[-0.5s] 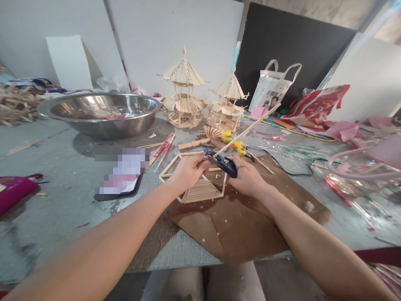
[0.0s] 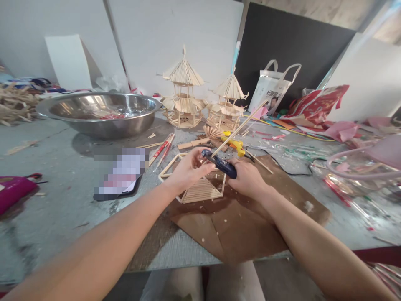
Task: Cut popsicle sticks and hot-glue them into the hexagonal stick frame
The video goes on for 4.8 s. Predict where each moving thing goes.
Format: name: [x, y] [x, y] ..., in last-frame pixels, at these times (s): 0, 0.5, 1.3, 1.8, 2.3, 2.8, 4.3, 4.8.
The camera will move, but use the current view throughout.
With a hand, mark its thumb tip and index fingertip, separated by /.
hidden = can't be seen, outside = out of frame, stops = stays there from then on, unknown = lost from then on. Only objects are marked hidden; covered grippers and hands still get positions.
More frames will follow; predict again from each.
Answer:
dark blue cutting pliers: [221, 164] [217, 165] [222, 137] [205, 140] [208, 148] stops
long thin wooden stick: [238, 130] [227, 130] [249, 136] [232, 141] [226, 145] [225, 144] stops
left hand: [215, 166]/[213, 158] [214, 162]/[211, 162] [210, 167]/[210, 147] [196, 155]/[190, 155] [200, 161]/[192, 162] [198, 162]/[192, 162] stops
right hand: [228, 177]/[227, 167] [222, 179]/[225, 168] [204, 141]/[202, 149] [228, 144]/[230, 142] [227, 147]/[225, 155] [225, 147]/[226, 157] stops

